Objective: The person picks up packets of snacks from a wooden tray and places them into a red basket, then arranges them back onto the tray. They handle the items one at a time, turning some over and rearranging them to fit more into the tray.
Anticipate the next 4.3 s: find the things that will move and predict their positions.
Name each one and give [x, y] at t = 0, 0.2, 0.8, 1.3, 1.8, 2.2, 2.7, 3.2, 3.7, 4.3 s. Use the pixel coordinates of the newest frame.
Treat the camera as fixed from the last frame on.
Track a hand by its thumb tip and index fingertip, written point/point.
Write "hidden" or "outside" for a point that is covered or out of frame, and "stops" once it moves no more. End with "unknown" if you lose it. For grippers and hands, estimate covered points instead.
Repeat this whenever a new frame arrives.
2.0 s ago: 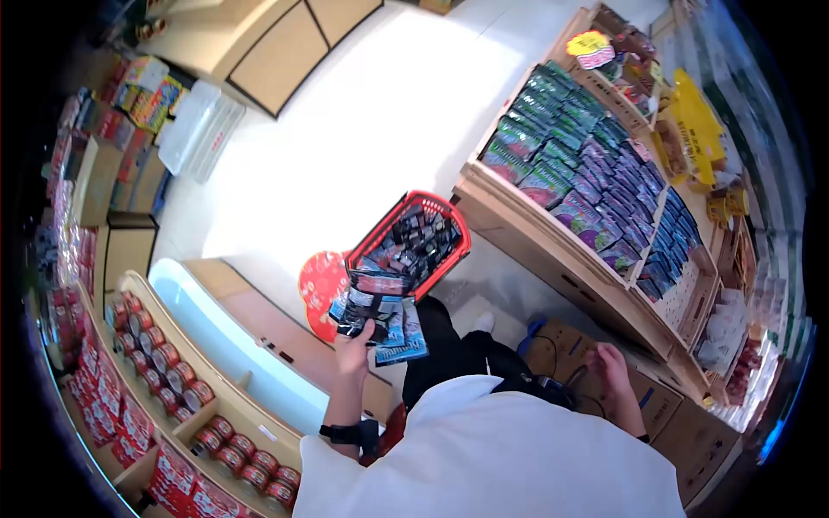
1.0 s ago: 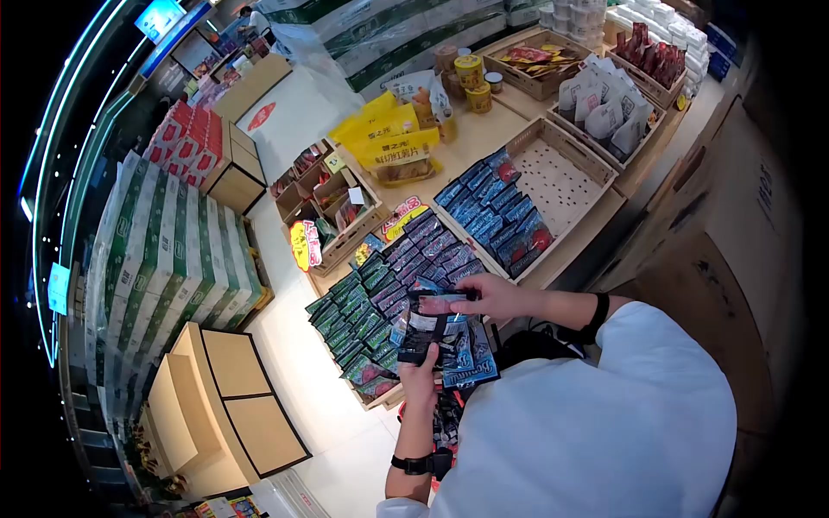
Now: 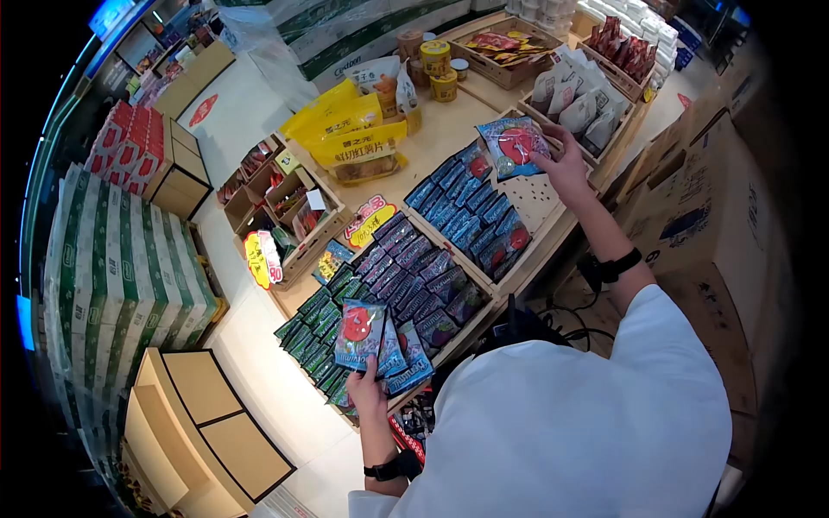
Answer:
blue snack packet: [514, 146] [542, 100] [498, 151] [482, 169] [476, 170] [477, 171] [476, 166] stops
blue snack packet: [360, 333] [342, 349] [340, 355] [353, 337] [350, 322] [354, 324] [364, 309] [414, 222] [474, 141] [489, 170]
blue snack packet: [390, 350] [374, 361] [370, 357] [386, 332] [385, 318] [387, 323] [399, 310] [437, 265] [428, 273] [401, 291]
blue snack packet: [412, 361] [397, 370] [394, 365] [409, 341] [408, 328] [410, 333] [423, 318] [456, 277] [452, 292] [430, 307]
left hand: [371, 352]/[372, 352] [355, 367]/[358, 367] [359, 365]/[355, 361] [372, 339]/[370, 339] [370, 323]/[369, 324] [371, 329]/[368, 328] [380, 314]/[377, 313] [418, 256]/[417, 263] [423, 279]/[413, 271] [396, 296]/[386, 293]
right hand: [532, 150]/[539, 127] [554, 119]/[574, 92] [512, 158]/[508, 152] [483, 167]/[483, 154] [477, 159]/[478, 155] [481, 161]/[491, 160] [480, 152]/[491, 149] [433, 199]/[415, 182] [486, 146]/[482, 142] [497, 171]/[493, 163]

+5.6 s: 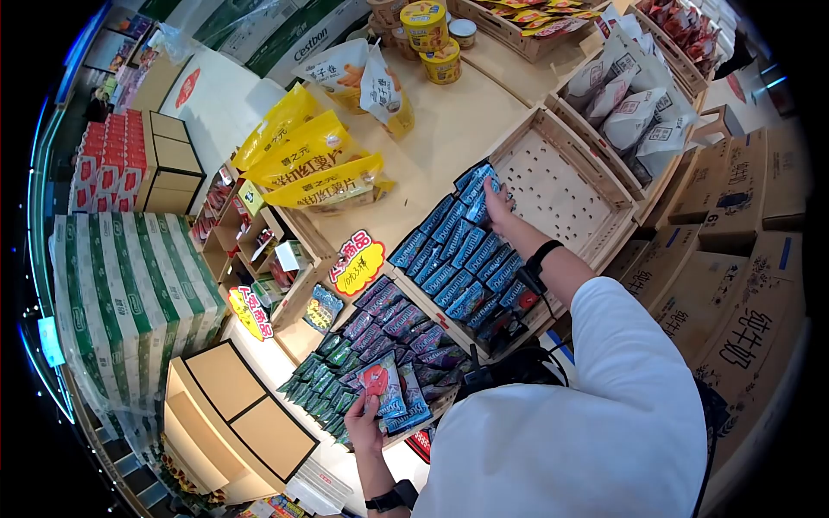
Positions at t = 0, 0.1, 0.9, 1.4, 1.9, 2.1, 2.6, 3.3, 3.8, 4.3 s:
blue snack packet: [382, 386] [382, 385] [385, 390] [388, 400] [394, 396] [404, 391] [444, 363] [510, 214] [503, 209] [501, 212]
blue snack packet: [411, 401] [410, 400] [415, 403] [421, 411] [426, 407] [427, 412] [445, 421] [402, 409] [405, 408] [428, 395]
left hand: [374, 395]/[367, 385] [374, 395]/[367, 385] [377, 402]/[369, 392] [380, 413]/[371, 403] [384, 409]/[375, 400] [390, 404]/[382, 391] [432, 431]/[406, 387] [392, 416]/[375, 397] [395, 415]/[377, 396] [418, 406]/[389, 369]
right hand: [489, 173]/[506, 182] [488, 171]/[505, 177] [479, 161]/[489, 154] [461, 176]/[460, 166] [437, 198]/[429, 184] [409, 328]/[392, 302] [448, 346]/[437, 333] [526, 216]/[527, 207] [501, 221]/[519, 196] [454, 306]/[437, 272]

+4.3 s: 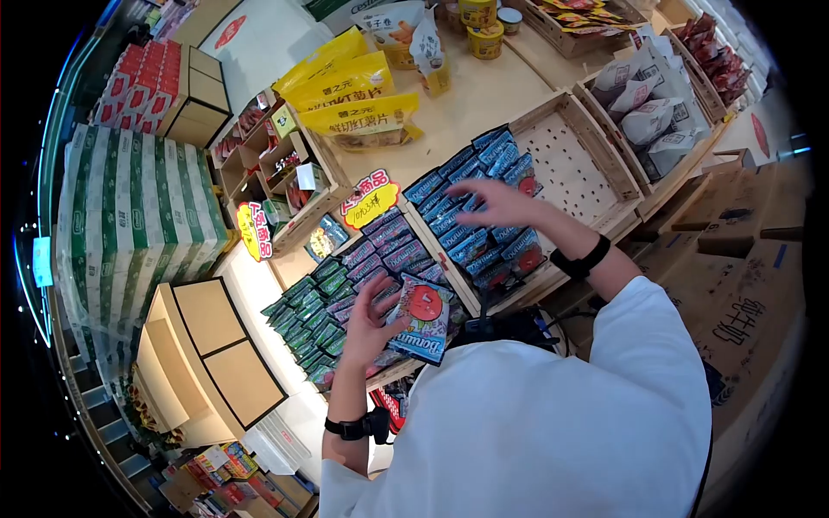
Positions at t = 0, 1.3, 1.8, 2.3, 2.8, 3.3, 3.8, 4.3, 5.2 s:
blue snack packet: [420, 317] [527, 186] stops
left hand: [409, 319]/[388, 276] [371, 361]/[375, 360] [384, 391]/[386, 398] [375, 397]/[385, 391] [362, 414]/[381, 397] [425, 461]/[423, 455] [435, 453]/[424, 451] [421, 396]/[396, 392] [403, 424]/[393, 418]
right hand: [465, 220]/[453, 189] [529, 187]/[533, 168] [550, 172]/[544, 183] [564, 240]/[518, 231] [596, 394]/[517, 372] [515, 373]/[500, 374] [483, 397]/[486, 384] [544, 412]/[551, 402] [529, 401]/[533, 395]

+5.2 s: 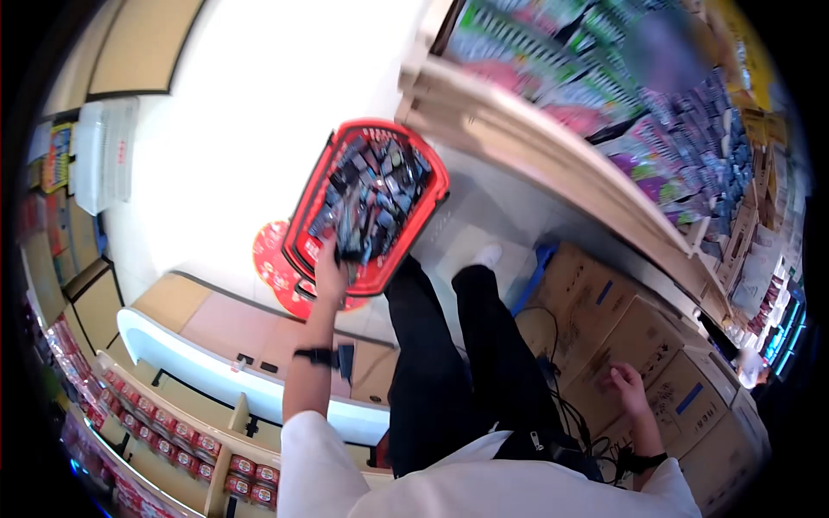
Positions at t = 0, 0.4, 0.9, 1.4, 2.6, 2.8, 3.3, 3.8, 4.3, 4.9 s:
blue snack packet: [339, 223] [404, 295] [729, 366] [770, 256] [766, 243] [766, 243] [766, 243] [766, 243] [766, 243] hidden
blue snack packet: [352, 233] [504, 430] [730, 433] [790, 202] [786, 205] [803, 234] [749, 255] [720, 234] [737, 238] [737, 238]
blue snack packet: hidden [481, 442] [643, 370] [768, 243] [785, 233] [792, 237] [787, 187] [782, 182] [777, 184] [792, 200]
left hand: [341, 256]/[337, 232] [442, 448]/[452, 430] [709, 435]/[734, 398] [792, 208]/[775, 159] [795, 214]/[787, 182] [794, 238]/[790, 197] [790, 213]/[783, 159] [787, 207]/[780, 154] [789, 213]/[773, 144] [793, 223]/[792, 171]
right hand: [614, 368]/[610, 362] [691, 373]/[690, 350] unknown

